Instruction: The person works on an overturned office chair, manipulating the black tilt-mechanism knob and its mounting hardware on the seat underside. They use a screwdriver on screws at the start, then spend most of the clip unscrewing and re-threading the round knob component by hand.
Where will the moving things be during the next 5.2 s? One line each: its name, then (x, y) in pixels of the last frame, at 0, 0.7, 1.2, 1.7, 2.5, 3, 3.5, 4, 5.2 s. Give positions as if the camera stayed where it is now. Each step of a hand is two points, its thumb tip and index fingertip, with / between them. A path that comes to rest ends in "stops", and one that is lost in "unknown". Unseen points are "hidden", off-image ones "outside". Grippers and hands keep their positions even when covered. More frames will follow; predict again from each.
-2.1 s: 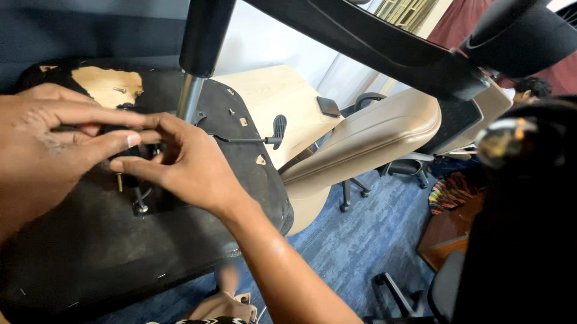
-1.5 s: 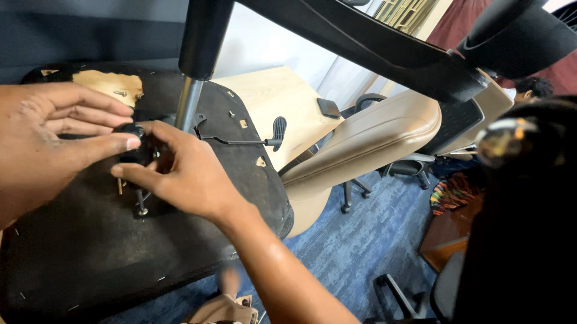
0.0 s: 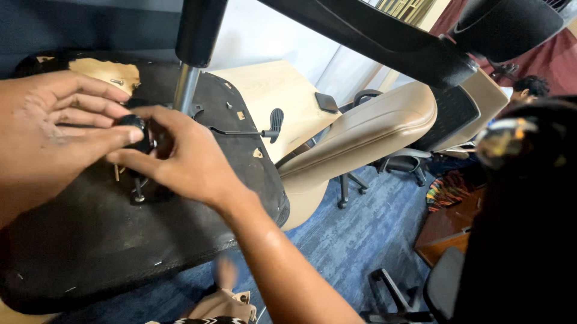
black-handled screwdriver: (134, 146) (143, 139) (141, 144) (143, 151) (189, 132) (199, 123) (240, 138) (268, 164) (260, 167)
silver screw: (139, 198) (135, 201) (136, 201) (134, 210) stops
silver screw: hidden hidden hidden hidden hidden (98, 155) (193, 199) (209, 192) (212, 192)
left hand: (132, 136)/(123, 103) (128, 173)/(118, 133) (139, 164)/(134, 142) (87, 175)/(78, 147) (127, 170)/(115, 154) (97, 154)/(101, 148) (191, 198)/(191, 191) (208, 191)/(209, 183) (208, 189)/(215, 186)
right hand: (117, 161)/(134, 123) (103, 144)/(127, 113) (119, 133)/(147, 118) (121, 134)/(146, 109) (182, 115)/(197, 97) (210, 94)/(213, 85) (265, 111)/(264, 107) (272, 149)/(273, 142) (263, 152)/(264, 143)

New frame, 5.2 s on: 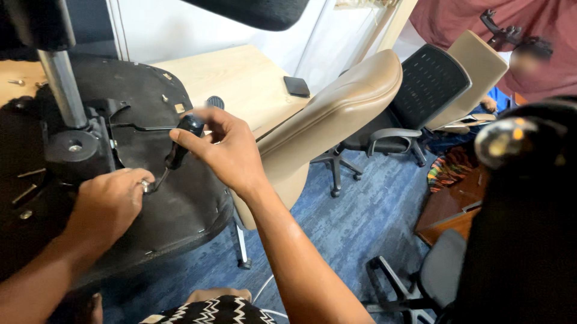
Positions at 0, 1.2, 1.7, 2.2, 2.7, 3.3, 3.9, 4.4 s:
black-handled screwdriver: (178, 153) (150, 146) (142, 141) (140, 143) (133, 147) (133, 142) (125, 144) (124, 145)
left hand: (141, 183)/(150, 178) (151, 188)/(137, 163) (148, 177)/(146, 169) (147, 175)/(144, 167) (149, 176)/(144, 170) (143, 176)/(141, 165) (141, 172)/(146, 164) (150, 171)/(141, 162)
right hand: (175, 135)/(183, 125) (132, 129)/(168, 107) (128, 119)/(151, 97) (113, 120)/(141, 99) (100, 129)/(136, 108) (113, 117)/(130, 94) (102, 123)/(111, 98) (106, 120)/(116, 93)

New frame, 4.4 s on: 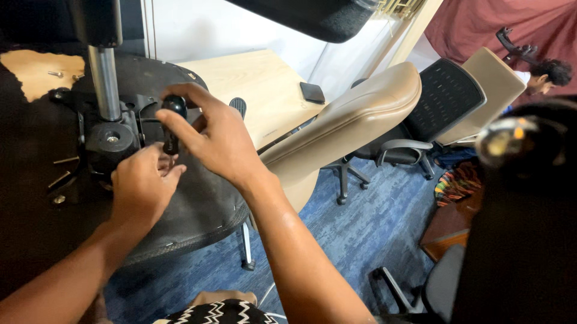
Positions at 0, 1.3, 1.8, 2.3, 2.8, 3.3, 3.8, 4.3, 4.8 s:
left hand: (182, 167)/(173, 158) (182, 148)/(161, 130) (173, 145)/(156, 119) (181, 147)/(156, 123) (183, 149)/(163, 115) (185, 149)/(166, 115) (183, 156)/(170, 143) (185, 150)/(175, 120) (185, 141)/(170, 117)
right hand: (160, 116)/(167, 92) (161, 128)/(149, 101) (155, 126)/(139, 94) (152, 122)/(155, 94) (164, 122)/(177, 95) (168, 127)/(189, 106) (159, 126)/(180, 105) (161, 125)/(183, 106) (166, 124)/(179, 91)

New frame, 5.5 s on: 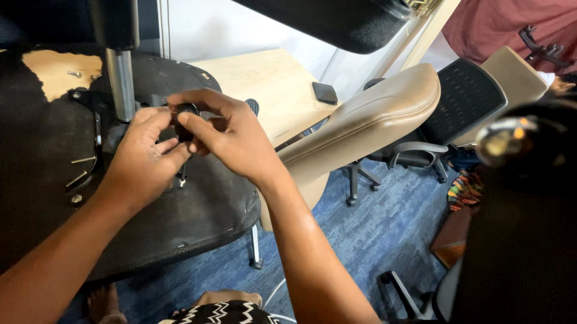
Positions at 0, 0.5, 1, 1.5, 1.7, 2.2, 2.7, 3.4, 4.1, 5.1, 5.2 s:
left hand: (192, 148)/(191, 117) (189, 138)/(174, 99) (196, 146)/(183, 94) (200, 153)/(182, 97) (192, 151)/(180, 98) (188, 145)/(180, 99) (186, 139)/(174, 98) (192, 152)/(175, 100) (187, 141)/(172, 94) (189, 148)/(168, 94) (186, 153)/(164, 98)
right hand: (179, 119)/(173, 101) (191, 115)/(185, 96) (190, 122)/(181, 98) (179, 125)/(187, 101) (174, 124)/(191, 100) (183, 125)/(186, 102) (180, 120)/(181, 88) (176, 126)/(186, 104) (175, 123)/(170, 95) (178, 126)/(167, 108) (172, 133)/(173, 110)

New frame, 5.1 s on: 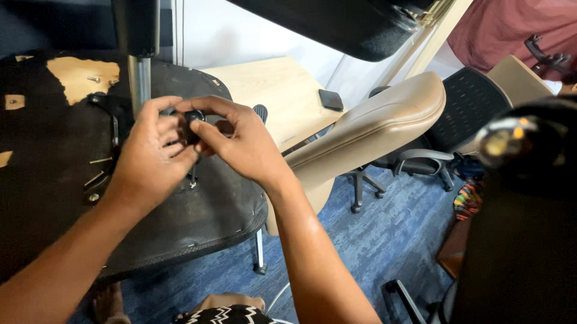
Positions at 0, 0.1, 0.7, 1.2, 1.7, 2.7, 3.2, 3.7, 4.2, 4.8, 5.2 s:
left hand: (200, 148)/(181, 98) (197, 154)/(176, 101) (196, 153)/(177, 105) (197, 150)/(178, 104) (197, 144)/(184, 116) (193, 146)/(175, 118) (194, 146)/(187, 121) (191, 143)/(182, 122) (196, 142)/(185, 121) (197, 157)/(189, 126) (199, 156)/(190, 123)
right hand: (191, 127)/(180, 110) (185, 134)/(185, 113) (185, 131)/(197, 112) (189, 131)/(188, 105) (188, 127)/(195, 106) (184, 129)/(191, 106) (186, 126)/(185, 105) (189, 122)/(186, 110) (190, 126)/(180, 107) (184, 132)/(199, 112) (183, 132)/(196, 113)

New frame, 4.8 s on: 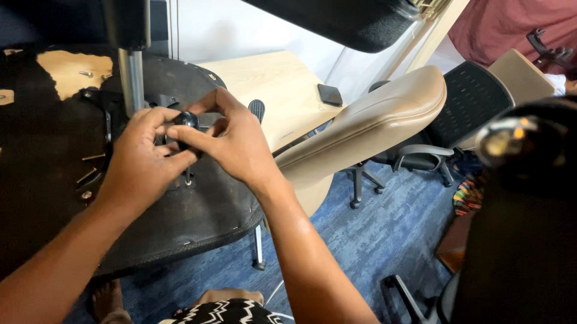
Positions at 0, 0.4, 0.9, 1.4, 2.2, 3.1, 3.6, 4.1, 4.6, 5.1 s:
left hand: (193, 155)/(185, 123) (196, 154)/(185, 120) (197, 154)/(184, 123) (191, 151)/(187, 125) (195, 152)/(182, 120) (197, 151)/(177, 115) (196, 153)/(180, 118) (194, 150)/(177, 116) (195, 148)/(175, 113) (192, 140)/(178, 112)

